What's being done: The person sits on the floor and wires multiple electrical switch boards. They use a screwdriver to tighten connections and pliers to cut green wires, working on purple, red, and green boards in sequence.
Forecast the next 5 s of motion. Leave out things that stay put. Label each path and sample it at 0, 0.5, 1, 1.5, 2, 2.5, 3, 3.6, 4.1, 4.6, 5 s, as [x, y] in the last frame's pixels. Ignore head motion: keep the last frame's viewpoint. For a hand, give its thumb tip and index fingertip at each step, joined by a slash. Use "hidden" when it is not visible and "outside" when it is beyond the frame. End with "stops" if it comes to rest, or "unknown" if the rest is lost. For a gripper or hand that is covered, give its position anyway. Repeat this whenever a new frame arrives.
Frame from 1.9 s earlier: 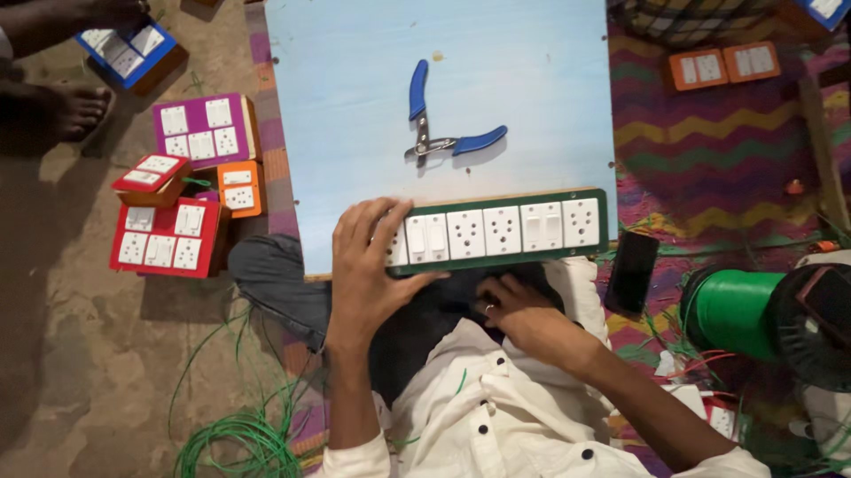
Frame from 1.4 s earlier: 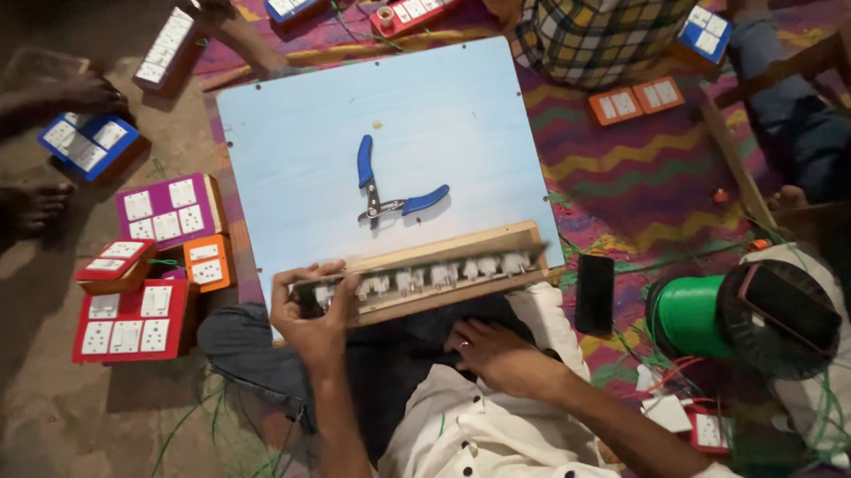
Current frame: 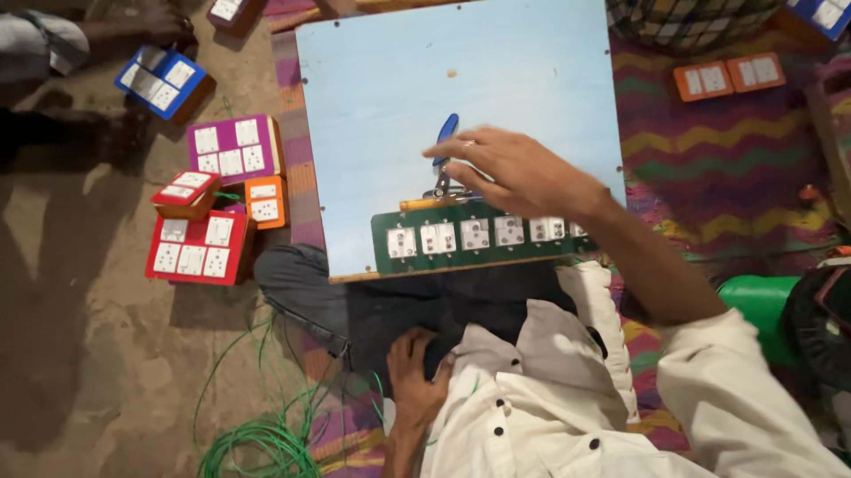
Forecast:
green switch board panel: [485, 235] [485, 235] [505, 120] [426, 96] [395, 112] [518, 215] [518, 214] [503, 218] [512, 220] stops
blue-handled pliers: [445, 157] [569, 92] [560, 120] [550, 147] stops
left hand: [440, 353]/[428, 339] [504, 287]/[463, 239] [470, 168]/[423, 119] [415, 122]/[370, 82] [383, 162]/[335, 125] [537, 231]/[512, 179] [497, 254]/[450, 197] [469, 254]/[428, 215] [475, 257]/[434, 215] [478, 256]/[440, 215] [470, 253]/[436, 214]
right hand: [458, 171]/[440, 158] [552, 117]/[579, 63] [550, 117]/[573, 71] [503, 209]/[475, 199] [452, 254]/[442, 246] [637, 235]/[641, 231] [540, 237]/[546, 222] [555, 206]/[562, 196] [564, 219]/[567, 206] [568, 212]/[583, 216] [571, 211]/[588, 213]

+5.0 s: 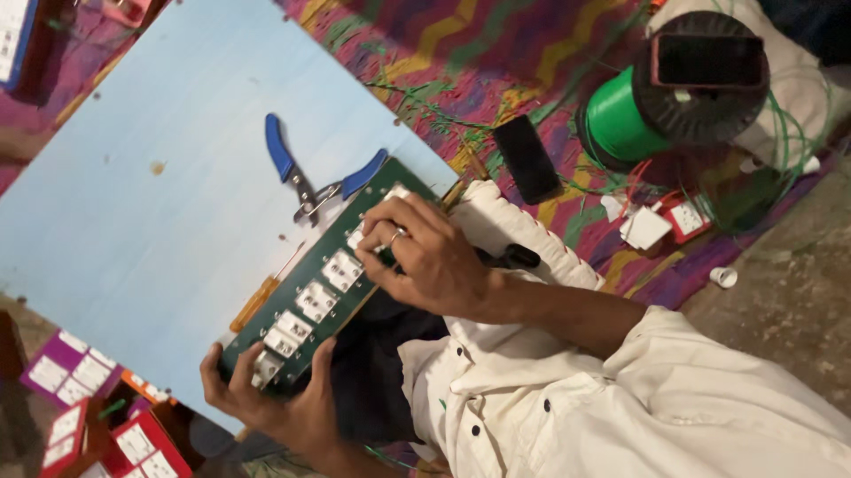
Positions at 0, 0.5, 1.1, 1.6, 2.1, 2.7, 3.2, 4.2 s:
right hand: [360, 251]/[373, 244] [356, 249]/[370, 229] [354, 251]/[364, 220] [347, 248]/[374, 238] [357, 241]/[346, 214] [358, 268]/[364, 250] [368, 250]/[343, 232] [523, 163]/[570, 112]

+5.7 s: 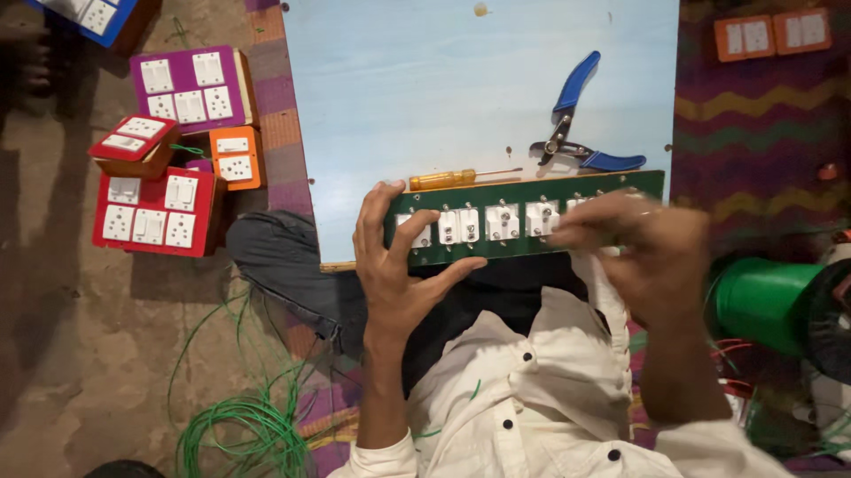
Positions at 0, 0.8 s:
green switch board panel: [519, 219] [538, 208]
right hand: [564, 230]/[571, 219] [477, 255]/[471, 217]

